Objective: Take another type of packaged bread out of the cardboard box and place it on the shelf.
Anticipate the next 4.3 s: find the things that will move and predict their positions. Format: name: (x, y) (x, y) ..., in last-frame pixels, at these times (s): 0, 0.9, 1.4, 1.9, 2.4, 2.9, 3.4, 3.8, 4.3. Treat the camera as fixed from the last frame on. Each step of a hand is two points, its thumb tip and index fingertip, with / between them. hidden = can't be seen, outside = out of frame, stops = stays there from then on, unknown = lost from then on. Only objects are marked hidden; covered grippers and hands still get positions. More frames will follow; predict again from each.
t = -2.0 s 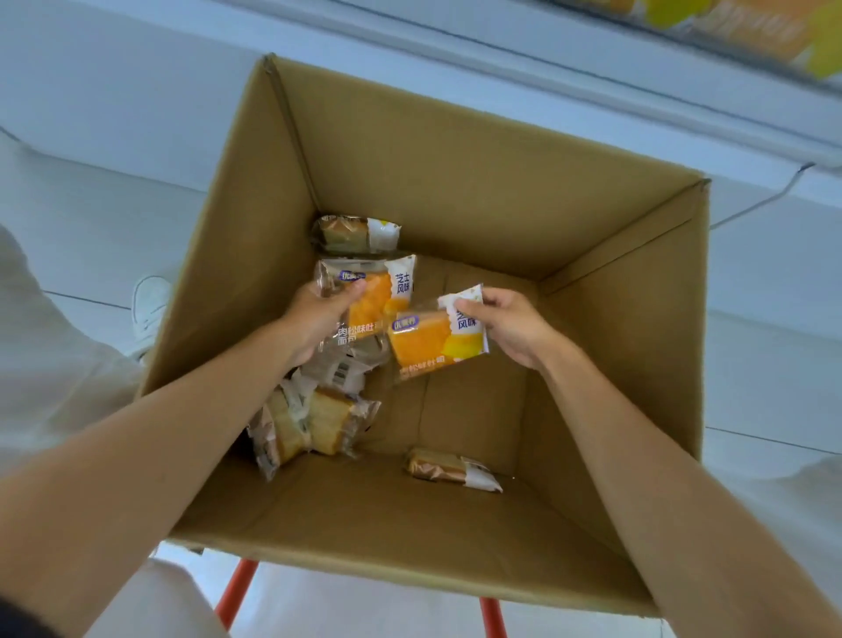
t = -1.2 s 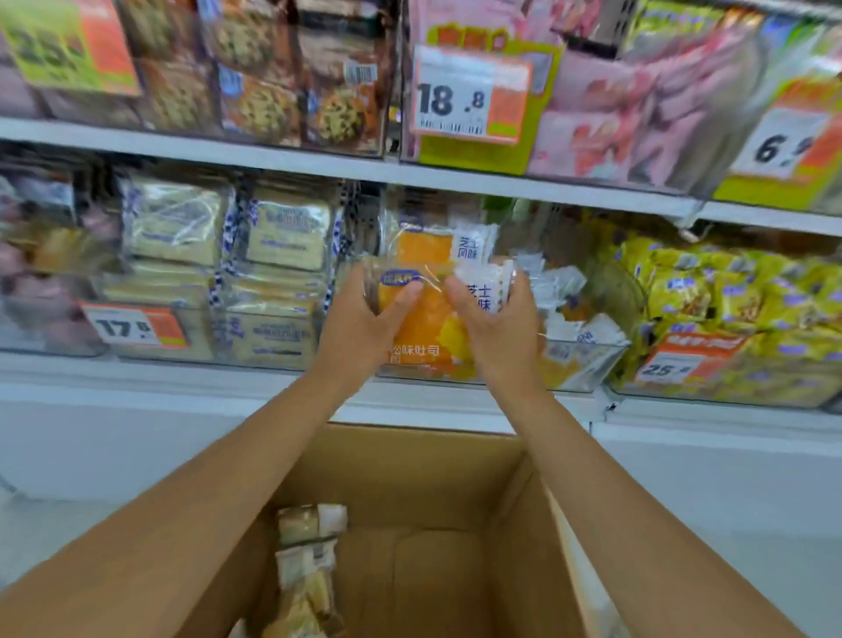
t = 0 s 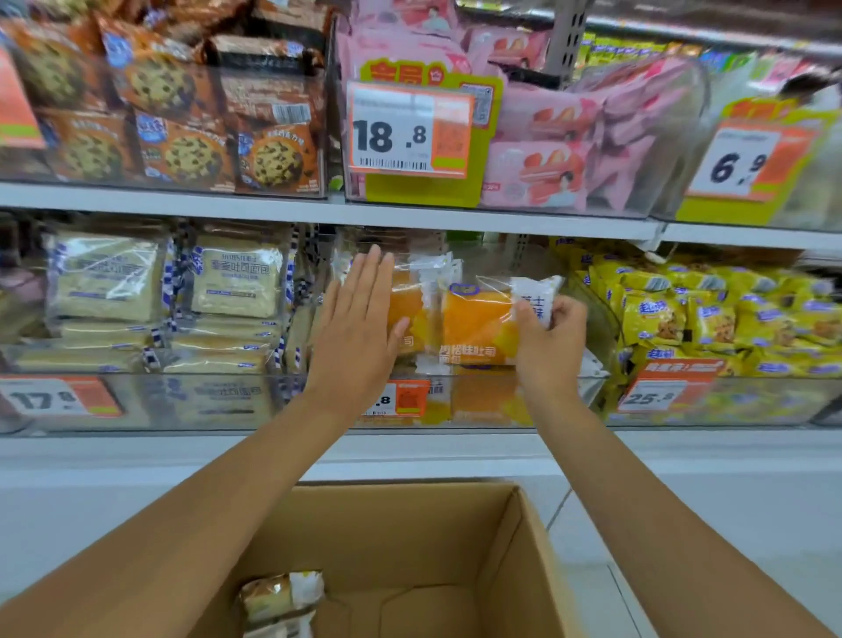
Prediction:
orange cheese toast packet: (497, 321) (508, 261) (482, 250) (482, 247) (479, 253) (481, 252) (488, 256) stops
left hand: (404, 315)/(384, 260) (449, 320)/(436, 268) (447, 322)/(435, 270) (447, 323)/(434, 271) (445, 324)/(432, 272) (444, 317)/(436, 269) (434, 340)/(352, 264) (395, 362)/(360, 266) (393, 339)/(364, 247)
right hand: (521, 300)/(536, 305) (559, 249)/(557, 255) (485, 259)/(505, 233) (481, 262)/(521, 224) (461, 276)/(469, 232) (462, 279)/(472, 230) (446, 253)/(462, 251) (392, 323)/(449, 243) (392, 326)/(422, 258)

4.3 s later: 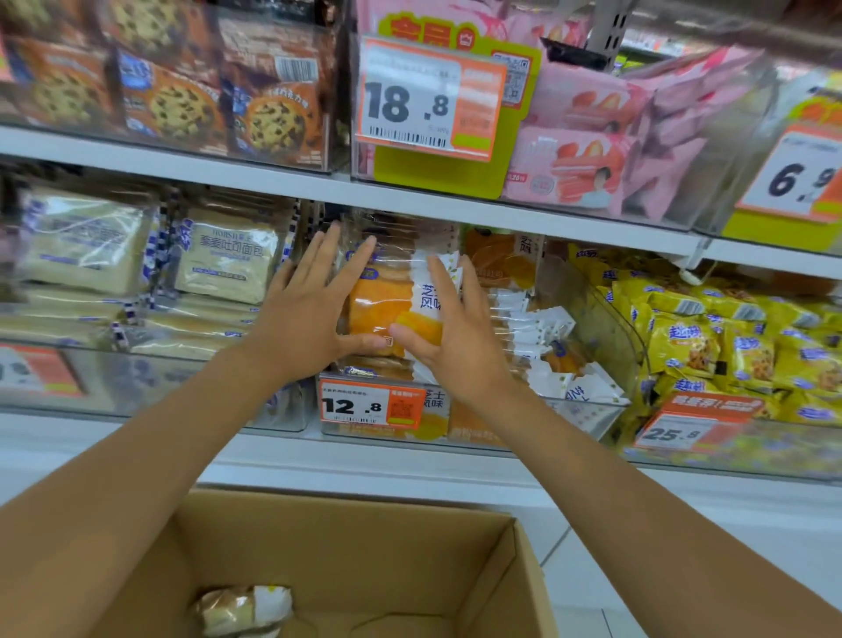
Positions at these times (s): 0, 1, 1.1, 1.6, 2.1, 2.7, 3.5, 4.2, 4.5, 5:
orange cheese toast packet: hidden outside outside outside outside outside outside (544, 315) (515, 269) (502, 272)
left hand: (390, 339)/(368, 235) outside outside outside outside outside (340, 573)/(343, 616) (443, 297)/(433, 249) (440, 299)/(433, 262) (439, 299)/(431, 261)
right hand: (391, 324)/(431, 253) outside outside outside outside outside (370, 590)/(370, 574) (561, 282)/(569, 292) (523, 234)/(555, 245) (473, 293)/(508, 224)

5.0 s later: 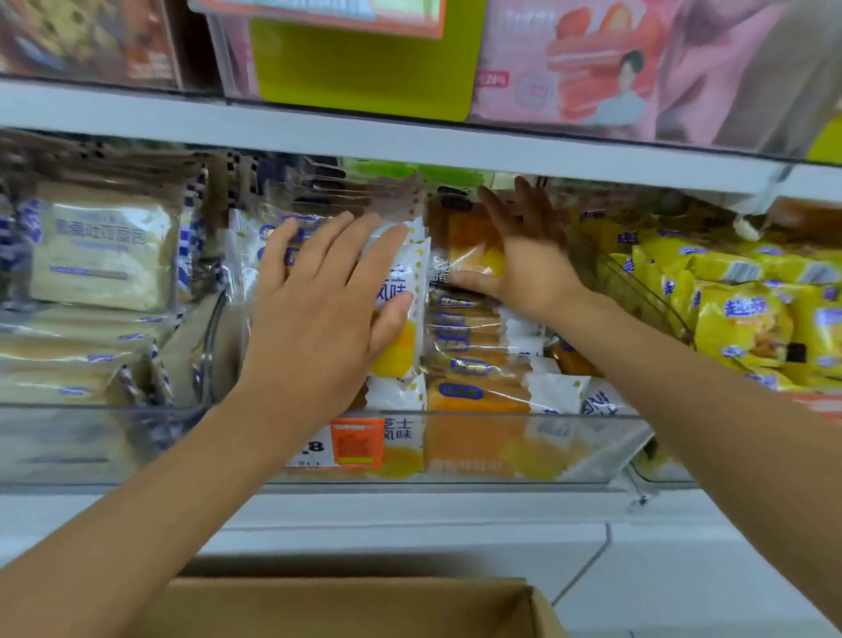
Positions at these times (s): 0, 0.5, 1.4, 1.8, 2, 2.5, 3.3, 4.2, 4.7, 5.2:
left hand: (396, 285)/(384, 233) (393, 286)/(390, 228) outside/(192, 633) outside outside outside outside outside outside outside
right hand: (452, 274)/(490, 181) (460, 277)/(483, 189) (349, 612)/(340, 586) outside outside outside outside outside outside outside

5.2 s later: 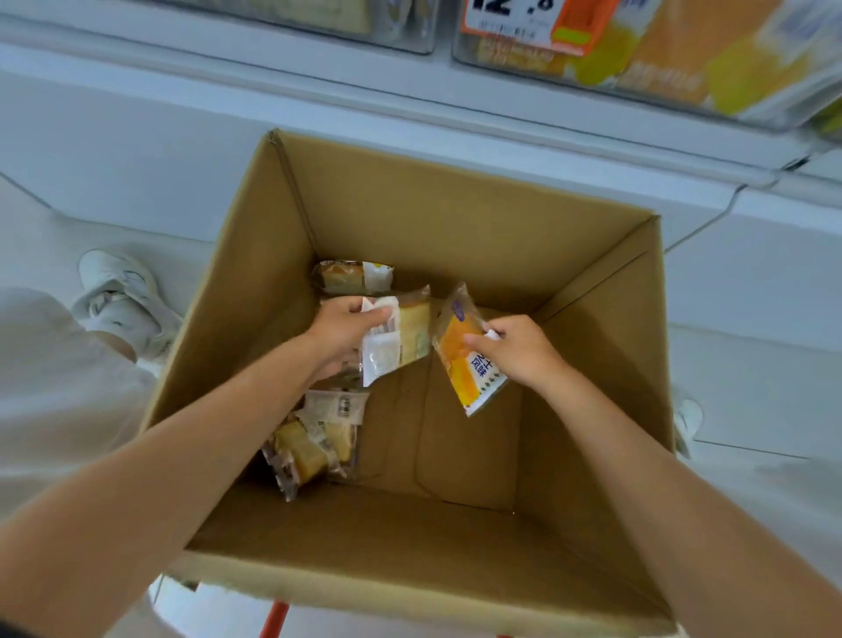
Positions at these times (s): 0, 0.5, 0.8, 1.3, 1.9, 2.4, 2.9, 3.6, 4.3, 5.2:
orange cheese toast packet: (467, 353) (477, 311) (494, 292) (516, 295) hidden hidden hidden hidden hidden hidden
orange cheese toast packet: (395, 335) (450, 321) (494, 310) (506, 266) (593, 173) outside outside outside outside hidden
orange cheese toast packet: hidden (354, 336) (354, 336) (354, 336) (354, 336) (354, 336) (354, 336) (354, 336) (354, 336) (375, 316)
left hand: (392, 309)/(390, 319) (409, 307)/(382, 265) (446, 293)/(450, 275) (478, 279)/(457, 260) (571, 79)/(542, 100) outside outside outside (498, 150)/(467, 98) (371, 315)/(374, 308)
right hand: (464, 336)/(475, 352) (486, 314)/(476, 300) (518, 276)/(496, 265) (548, 236)/(537, 228) (604, 169)/(595, 146) outside outside outside (563, 153)/(584, 112) (434, 331)/(449, 316)

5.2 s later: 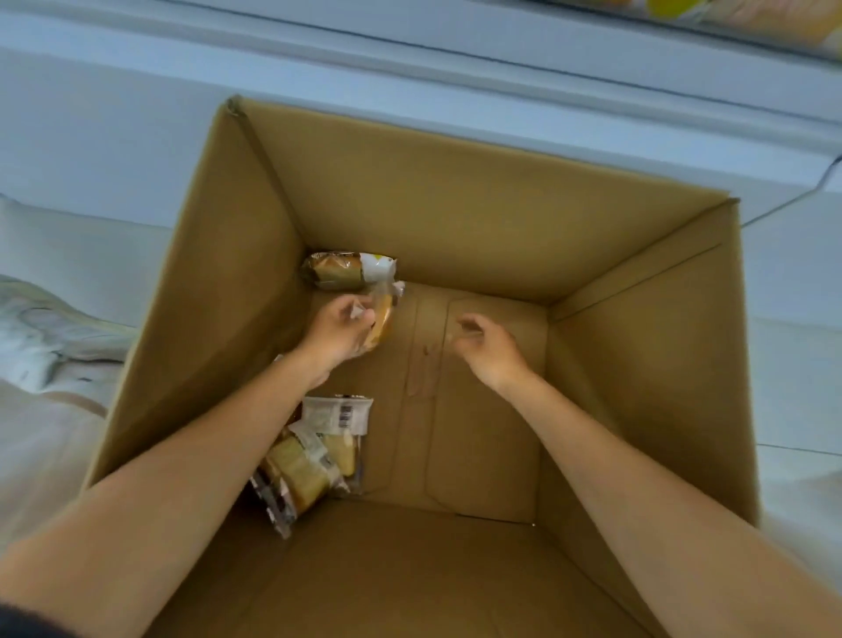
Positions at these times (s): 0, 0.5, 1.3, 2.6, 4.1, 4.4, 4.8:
orange cheese toast packet: (376, 316) (433, 343) (459, 344) hidden hidden hidden hidden
orange cheese toast packet: (337, 437) (337, 437) (388, 339) hidden outside outside outside
left hand: (371, 316)/(375, 307) (369, 319)/(385, 342) (390, 319)/(388, 315) outside outside outside outside
right hand: (444, 334)/(461, 313) (443, 337)/(449, 321) (470, 333)/(475, 321) unknown

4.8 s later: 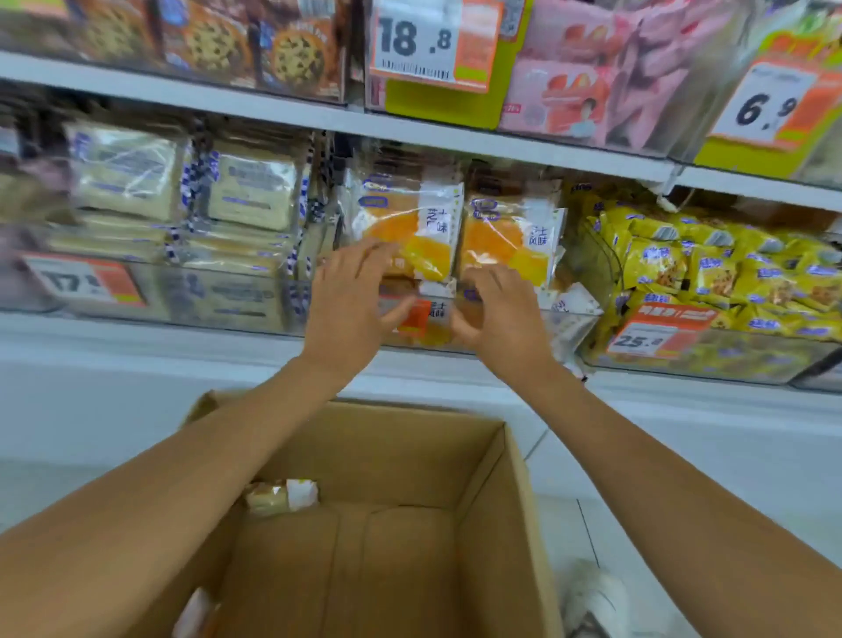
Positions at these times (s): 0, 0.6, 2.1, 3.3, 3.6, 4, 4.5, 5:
orange cheese toast packet: (280, 496) (276, 501) (380, 580) hidden hidden hidden hidden hidden
orange cheese toast packet: outside outside (289, 616) (538, 254) (522, 249) (510, 250) (509, 254) (515, 259)
left hand: (412, 296)/(394, 248) (277, 526)/(272, 490) outside/(275, 595) (518, 239)/(474, 207) (500, 271)/(485, 196) (499, 279)/(484, 193) (492, 283)/(490, 198) (460, 298)/(454, 255)
right hand: (453, 307)/(463, 284) (381, 539)/(381, 517) (380, 591)/(387, 560) (554, 242)/(568, 231) (531, 238)/(580, 210) (489, 266)/(528, 206) (491, 273)/(525, 207) (493, 294)/(513, 245)

